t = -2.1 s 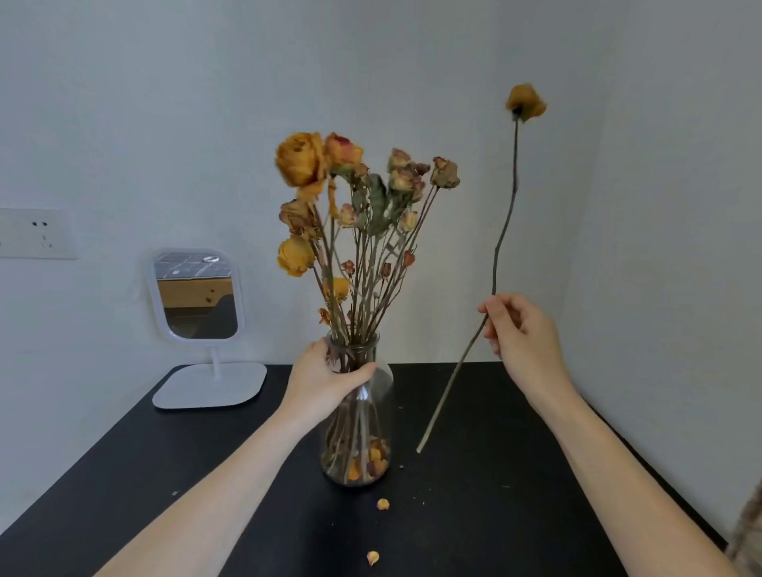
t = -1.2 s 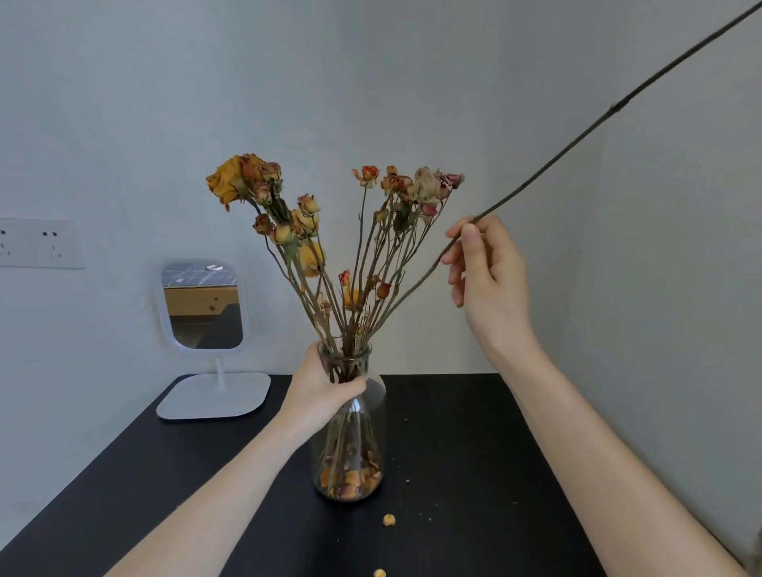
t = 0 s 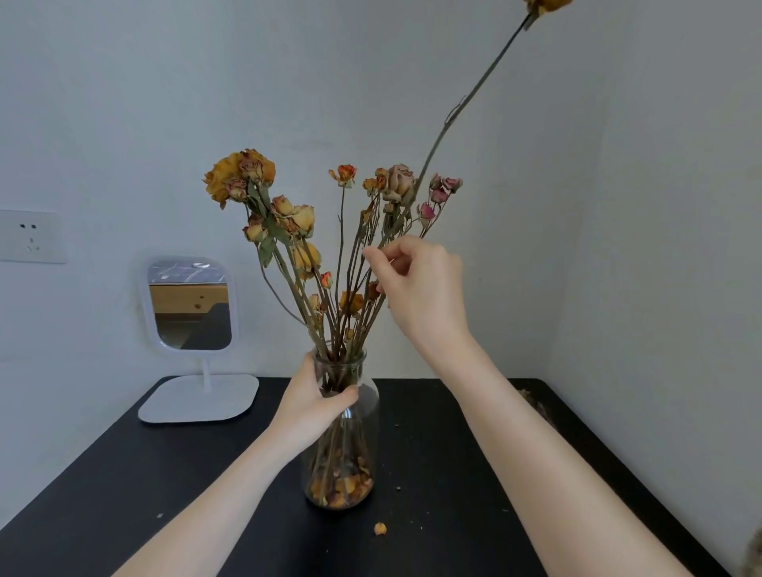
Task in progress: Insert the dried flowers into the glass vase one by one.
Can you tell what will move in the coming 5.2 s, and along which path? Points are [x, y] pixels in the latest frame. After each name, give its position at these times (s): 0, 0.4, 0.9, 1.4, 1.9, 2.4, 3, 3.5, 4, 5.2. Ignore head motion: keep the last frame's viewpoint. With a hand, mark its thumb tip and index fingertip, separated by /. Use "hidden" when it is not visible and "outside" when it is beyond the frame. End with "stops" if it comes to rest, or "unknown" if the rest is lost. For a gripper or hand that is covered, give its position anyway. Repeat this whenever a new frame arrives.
long-stemmed dried orange rose: [431, 155] [373, 160] [372, 173] [401, 209] [400, 232] [384, 254] [350, 296] [284, 288] stops
leafy dried rose sprig: [536, 407] [536, 407] [536, 407] [536, 407] [536, 407] [536, 407] [536, 407] [536, 407] [594, 503] [521, 240]
left hand: [362, 383]/[337, 341] [359, 384]/[335, 341] [360, 383]/[336, 342] [360, 385]/[337, 348] [359, 384]/[336, 348] [360, 384]/[337, 347] [360, 383]/[336, 342] [368, 379]/[339, 344] [370, 380]/[339, 343] [347, 378]/[317, 340]
right hand: [368, 240]/[373, 260] [343, 261]/[346, 280] [339, 269]/[347, 287] [362, 256]/[365, 266] [368, 266]/[362, 294] [371, 268]/[370, 291] [345, 305]/[346, 301] [495, 385]/[495, 395] [568, 479]/[586, 491] [497, 262]/[486, 267]

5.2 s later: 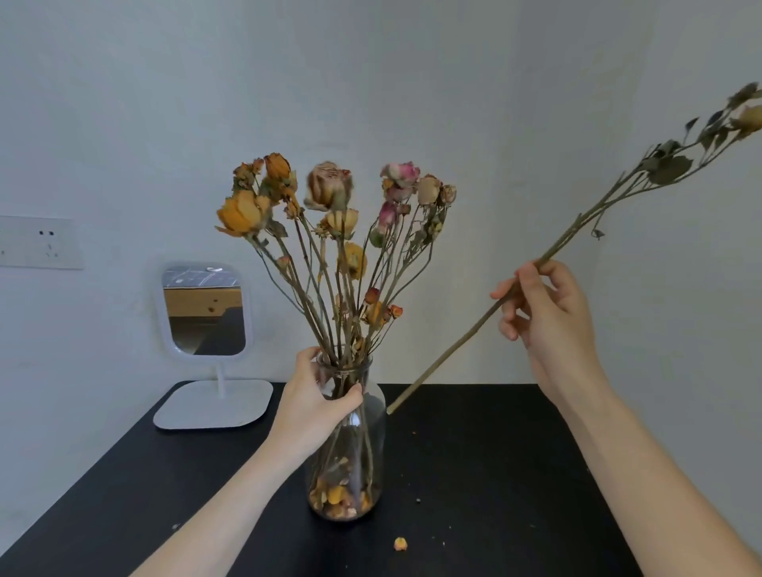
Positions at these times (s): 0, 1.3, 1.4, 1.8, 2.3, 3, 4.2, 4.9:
leafy dried rose sprig: [564, 239] [537, 150] [515, 157] [448, 145] [375, 141] [389, 245] [318, 284] hidden
left hand: [365, 386]/[333, 346] [383, 385]/[347, 352] [382, 385]/[347, 354] [383, 384]/[349, 353] [381, 384]/[349, 354] [385, 384]/[344, 353] [370, 396]/[338, 356] [352, 373]/[340, 349]
right hand: [525, 263]/[513, 269] [470, 212]/[456, 221] [457, 219]/[443, 228] [405, 219]/[401, 240] [354, 236]/[361, 255] [350, 319]/[350, 322] [401, 349]/[399, 357] [361, 366]/[364, 348]

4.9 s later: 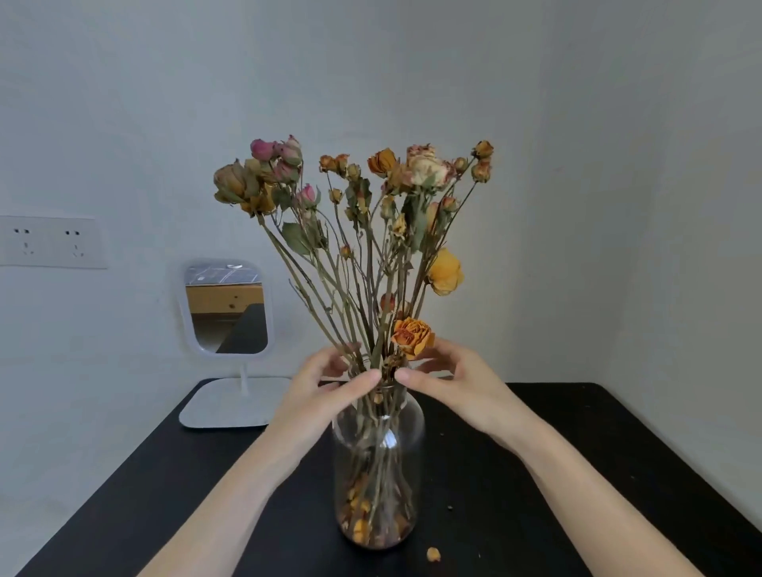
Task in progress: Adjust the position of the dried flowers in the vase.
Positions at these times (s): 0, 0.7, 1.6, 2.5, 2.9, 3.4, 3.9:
clear glass vase: [377, 462] [379, 461] [378, 461] [386, 460] [390, 445] [409, 355] [408, 365]
bouquet of dried roses: [369, 259] [368, 255] [364, 254] [387, 254] [392, 245] [416, 191] [412, 228]
left hand: [382, 376]/[368, 350] [385, 365]/[375, 346] [383, 388]/[366, 334] [394, 448]/[380, 373] [412, 488]/[382, 397] [426, 375]/[389, 330] [423, 385]/[394, 349]
right hand: [392, 368]/[393, 348] [386, 384]/[386, 355] [398, 375]/[394, 336] [377, 404]/[391, 360] [376, 399]/[386, 366] [401, 314]/[404, 294] [399, 330]/[403, 309]

